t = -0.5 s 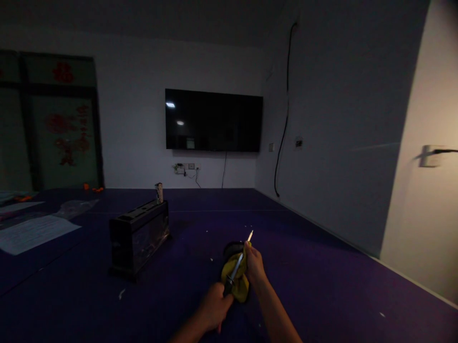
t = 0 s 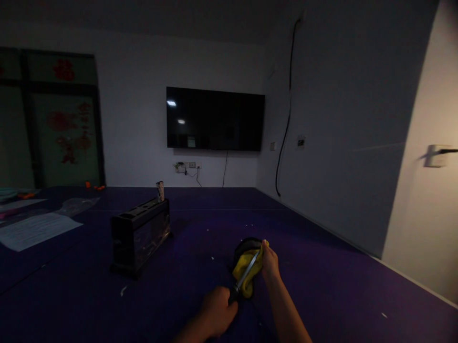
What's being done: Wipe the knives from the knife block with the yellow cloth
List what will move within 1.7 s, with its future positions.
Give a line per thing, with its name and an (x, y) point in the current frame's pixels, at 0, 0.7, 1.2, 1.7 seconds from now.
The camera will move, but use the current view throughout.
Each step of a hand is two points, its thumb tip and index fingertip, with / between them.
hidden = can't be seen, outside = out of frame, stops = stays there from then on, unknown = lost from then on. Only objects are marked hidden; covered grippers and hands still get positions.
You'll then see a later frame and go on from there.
slim knife with black handle: (243, 279) (242, 278) (236, 269) (225, 261)
yellow cloth with dark backing: (246, 270) (246, 269) (239, 276) (231, 285)
left hand: (233, 302)/(230, 308) (232, 302)/(229, 307) (232, 295)/(228, 298) (226, 283)/(223, 295)
right hand: (262, 242)/(260, 249) (263, 241)/(259, 246) (249, 241)/(243, 246) (228, 247)/(226, 257)

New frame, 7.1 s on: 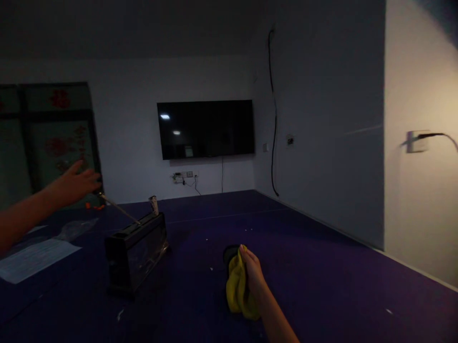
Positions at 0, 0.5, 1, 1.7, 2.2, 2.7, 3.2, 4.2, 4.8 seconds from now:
slim knife with black handle: (109, 201) (149, 204) (149, 217) (234, 204) stops
black knife block: (137, 254) (137, 254) (137, 254) (145, 251) (142, 253) (140, 251) (173, 237) (230, 211) (267, 227)
yellow cloth with dark backing: (239, 284) (233, 291) (234, 298) (234, 308) (233, 305) (281, 296) (274, 291) stops
left hand: (93, 181)/(98, 188) (138, 193)/(142, 201) (141, 214)/(141, 222) (139, 230)/(100, 240) (133, 231)/(102, 238) (133, 231)/(103, 237) unknown
right hand: (240, 249)/(239, 255) (224, 256)/(224, 267) unknown

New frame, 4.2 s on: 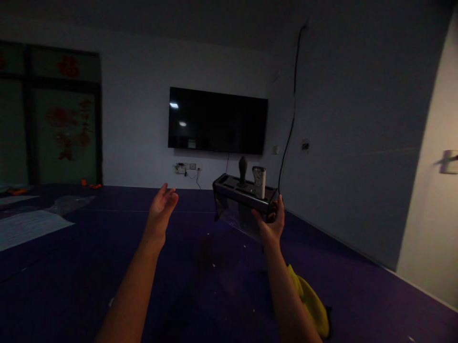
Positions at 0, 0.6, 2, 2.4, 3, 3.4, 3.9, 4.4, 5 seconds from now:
black knife block: (243, 207) (277, 229) (280, 235) stops
left hand: (176, 194)/(169, 184) (183, 200)/(180, 199) (221, 207)/(228, 215) (229, 216)/(235, 226) (226, 213)/(234, 221) (176, 191)/(192, 192) (153, 195)/(150, 198) (143, 199)/(154, 197) (142, 199)/(156, 197)
right hand: (254, 211)/(280, 198) (281, 225)/(310, 227) (218, 222)/(197, 225) (210, 232)/(200, 241) (205, 229)/(191, 232) (229, 211)/(234, 191) (273, 218)/(318, 229) (278, 221)/(307, 227) (280, 224)/(307, 227)

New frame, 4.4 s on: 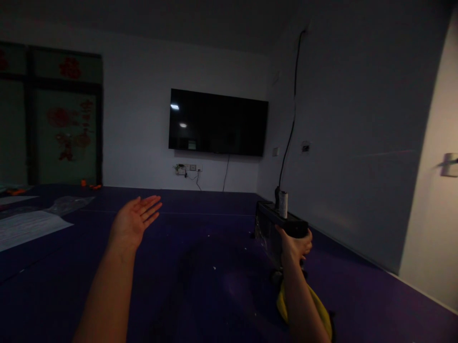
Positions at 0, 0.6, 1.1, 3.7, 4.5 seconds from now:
black knife block: (278, 237) (278, 237) (269, 220) (151, 237) (152, 236)
yellow cloth with dark backing: (315, 309) (315, 309) (315, 309) (223, 289) (220, 294)
left hand: (143, 200)/(154, 198) (143, 200)/(156, 198) (154, 198)/(165, 198) (146, 216)/(119, 213) (142, 214)/(112, 208)
right hand: (279, 223)/(308, 230) (280, 226)/(308, 230) (273, 216)/(298, 209) (224, 255)/(222, 251) (224, 274)/(226, 267)

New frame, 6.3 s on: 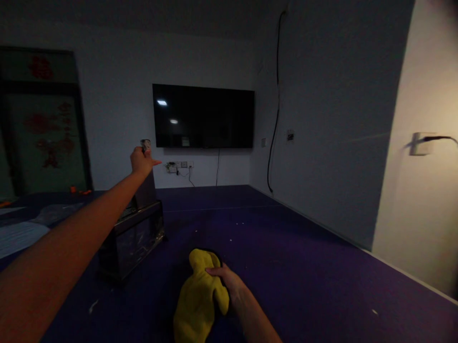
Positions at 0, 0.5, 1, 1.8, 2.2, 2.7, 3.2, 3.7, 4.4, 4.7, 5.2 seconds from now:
steel cleaver with pale handle: hidden (185, 253) (207, 253) (177, 255) (186, 251) (188, 249) (186, 249) (187, 250) (189, 249) (195, 252) (200, 254)
yellow cloth with dark backing: (200, 295) (206, 286) (219, 296) (222, 264) (215, 256) (216, 259) (212, 264) (210, 266) (211, 265) (212, 264) (215, 260)
right hand: (206, 272)/(205, 263) (222, 244)/(207, 257) (212, 253)/(210, 263) (234, 241)/(234, 239) (218, 266)/(205, 250) (216, 273)/(200, 259) (207, 287)/(199, 288) (202, 292)/(191, 285) (204, 288)/(192, 273) (209, 279)/(198, 264) (215, 267)/(209, 253)

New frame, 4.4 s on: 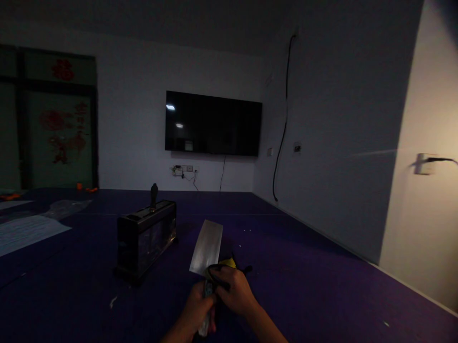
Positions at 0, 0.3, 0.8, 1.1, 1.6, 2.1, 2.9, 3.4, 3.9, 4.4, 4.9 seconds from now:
steel cleaver with pale handle: (207, 251) (212, 254) (215, 257) (214, 256) (205, 253) (208, 253) (217, 258) (210, 254) (212, 255) (216, 258) (220, 260)
yellow cloth with dark backing: (225, 269) (226, 268) (229, 264) (228, 264) (224, 268) (225, 269) (236, 273) (227, 274) (226, 276) (234, 280) (240, 274)
left hand: (224, 289)/(219, 293) (224, 298)/(219, 297) (222, 304)/(219, 301) (222, 304)/(220, 301) (221, 288)/(216, 294) (221, 291)/(218, 294) (221, 308)/(221, 305) (220, 299)/(218, 297) (221, 300)/(219, 297) (222, 306)/(219, 301) (223, 312)/(221, 308)
right hand: (220, 291)/(208, 275) (224, 282)/(213, 266) (229, 271)/(222, 257) (228, 272)/(220, 259) (220, 288)/(206, 276) (222, 285)/(208, 274) (237, 263)/(231, 252) (226, 277)/(219, 267) (226, 275)/(220, 268) (230, 265)/(226, 261) (240, 256)/(236, 251)

